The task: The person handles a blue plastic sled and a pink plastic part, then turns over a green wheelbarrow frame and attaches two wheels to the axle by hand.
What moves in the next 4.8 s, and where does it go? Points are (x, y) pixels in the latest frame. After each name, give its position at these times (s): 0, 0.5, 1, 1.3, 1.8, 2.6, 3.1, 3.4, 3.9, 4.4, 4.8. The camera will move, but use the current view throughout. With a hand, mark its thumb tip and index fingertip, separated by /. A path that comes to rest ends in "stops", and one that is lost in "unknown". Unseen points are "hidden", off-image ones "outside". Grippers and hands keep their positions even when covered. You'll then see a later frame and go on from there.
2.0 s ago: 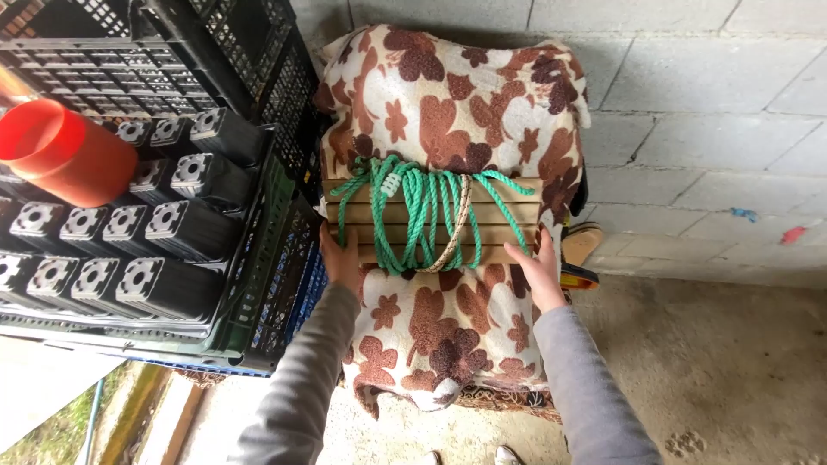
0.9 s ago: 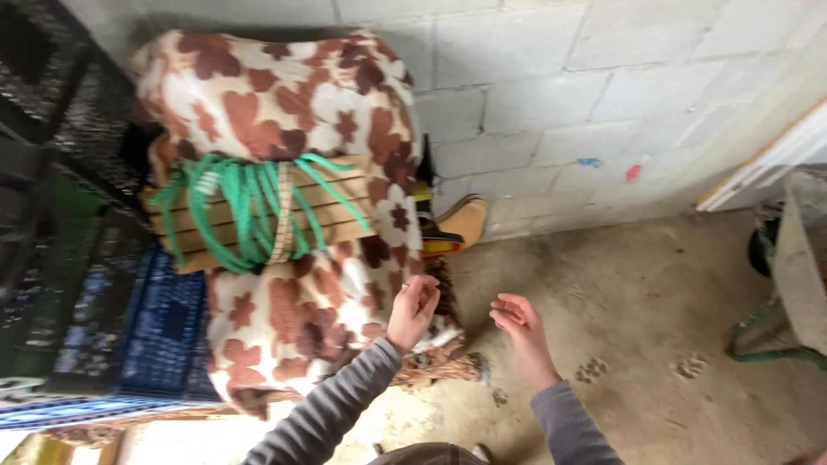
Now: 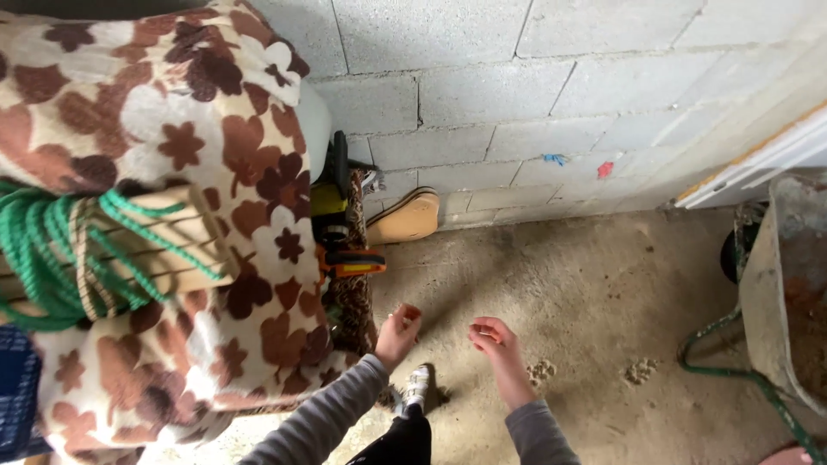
left hand: (420, 320)/(422, 317) (420, 272)/(421, 270) (445, 259)/(443, 257) (457, 253)/(456, 250) (437, 240)/(435, 239) (420, 229)/(418, 228) (418, 231)/(417, 229) (421, 231)/(420, 230) (419, 232)/(420, 231) (411, 214)/(416, 222) (406, 208)/(408, 217)
right hand: (471, 332)/(470, 324) (452, 262)/(451, 258) (484, 227)/(481, 223) (493, 219)/(489, 216) (465, 207)/(463, 201) (431, 198)/(425, 185) (425, 194)/(421, 185) (425, 211)/(427, 202) (422, 209)/(428, 204) stops

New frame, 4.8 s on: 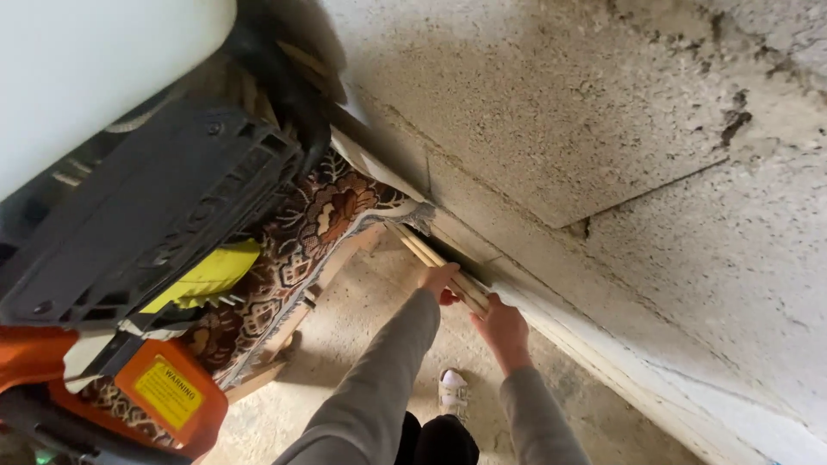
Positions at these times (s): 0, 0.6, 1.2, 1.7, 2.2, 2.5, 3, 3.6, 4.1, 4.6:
rounded wooden boards: (433, 261) (431, 259) (428, 250) (422, 242) (426, 231) (408, 232) (407, 236) (409, 223) stops
left hand: (458, 266)/(454, 275) (446, 260)/(441, 270) (412, 237)/(408, 248) (402, 232)/(405, 227) (408, 224)/(411, 222) (400, 218)/(399, 223) (385, 254)/(391, 259) (425, 384)/(424, 370) outside outside
right hand: (469, 315)/(486, 308) (463, 301)/(479, 293) (436, 272)/(454, 263) (418, 252)/(436, 244) (417, 237)/(438, 231) (406, 224)/(406, 221) (407, 254)/(426, 235) (459, 361)/(459, 366) outside outside

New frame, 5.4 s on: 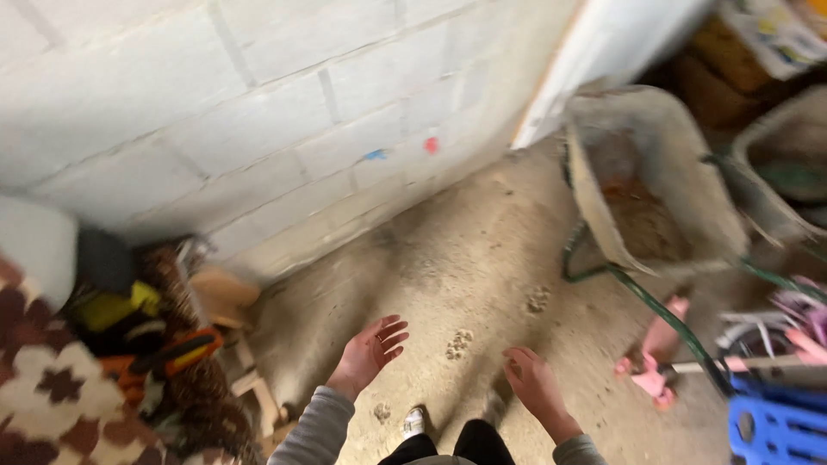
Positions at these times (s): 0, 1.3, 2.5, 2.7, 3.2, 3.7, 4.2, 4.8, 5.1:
light blue plastic sled: (782, 424) (782, 424) (782, 424) (782, 424) (782, 424) (782, 424) (782, 424) outside outside
left hand: (382, 320)/(397, 317) outside outside outside outside outside outside outside outside
right hand: (507, 367)/(503, 355) outside outside outside outside outside outside outside outside

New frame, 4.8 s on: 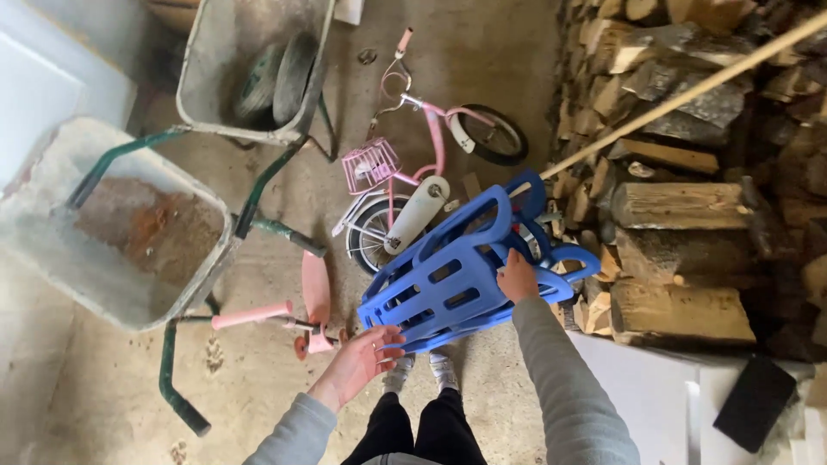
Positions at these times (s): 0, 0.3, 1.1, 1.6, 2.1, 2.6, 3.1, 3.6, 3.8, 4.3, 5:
light blue plastic sled: (452, 282) (448, 284) (444, 292) (426, 300) (410, 332) (385, 394) (362, 463) outside outside outside outside
left hand: (383, 328)/(399, 329) (386, 326)/(402, 327) (370, 324)/(384, 320) (374, 319)/(380, 317) (375, 342)/(362, 333) (321, 434)/(326, 426) outside outside outside outside outside
right hand: (498, 271)/(512, 247) (496, 274)/(513, 249) (466, 300)/(473, 289) (422, 308)/(438, 319) (384, 357)/(405, 353) (359, 441)/(374, 429) outside outside outside outside outside

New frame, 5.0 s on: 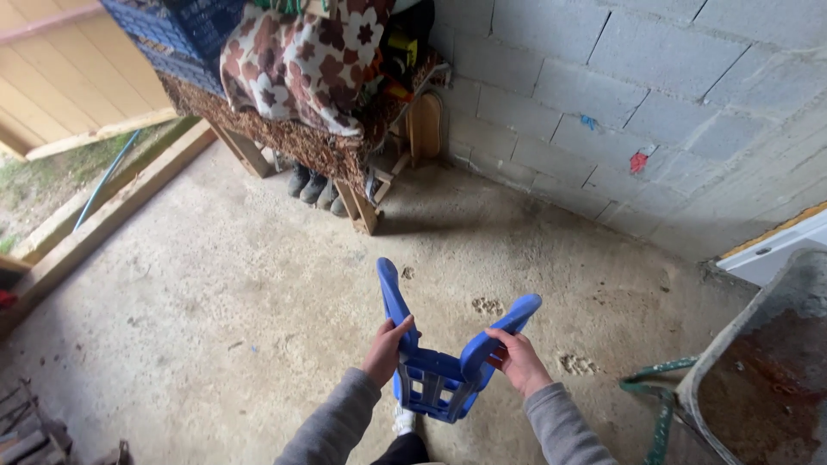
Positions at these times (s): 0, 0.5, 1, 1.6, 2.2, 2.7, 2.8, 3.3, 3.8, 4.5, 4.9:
light blue plastic sled: (439, 366) (424, 291) (445, 222) (451, 169) (446, 149) (456, 148) (455, 149) (460, 131) stops
left hand: (411, 316)/(413, 321) (407, 222)/(407, 231) (436, 145)/(435, 157) (446, 87)/(438, 107) (455, 70)/(446, 92) (454, 78)/(448, 96) (455, 78)/(446, 94) (463, 59)/(453, 80) (460, 57)/(454, 70) (446, 70)/(449, 77) (456, 91)/(455, 100)
right hand: (487, 328)/(493, 330) (473, 247)/(477, 247) (493, 170)/(493, 173) (492, 106)/(495, 114) (495, 91)/(491, 102) (498, 84)/(495, 97) (499, 84)/(496, 98) (498, 63)/(496, 80) (499, 71)/(496, 86) (504, 66)/(501, 83) (498, 75)/(498, 79)

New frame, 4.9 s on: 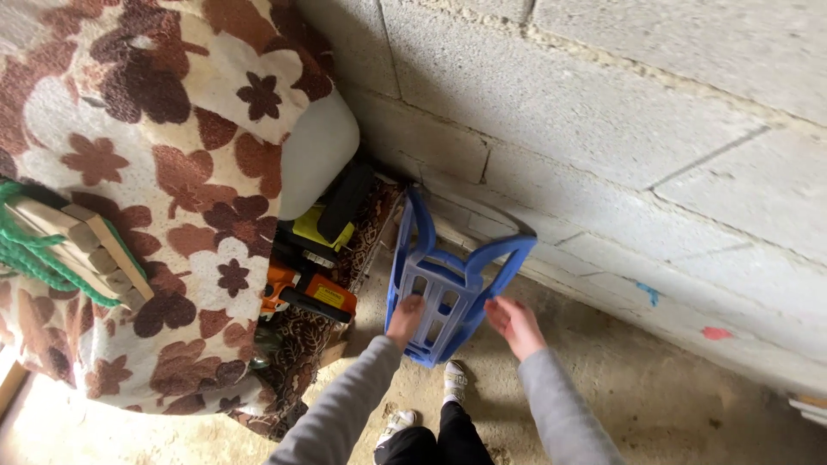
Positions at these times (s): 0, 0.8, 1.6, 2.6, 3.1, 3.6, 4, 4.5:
left hand: (425, 298)/(425, 299) (375, 383)/(379, 378) (399, 351)/(404, 346) outside outside outside outside outside
right hand: (497, 295)/(497, 299) (446, 400)/(448, 400) (496, 382)/(495, 382) outside outside outside outside outside

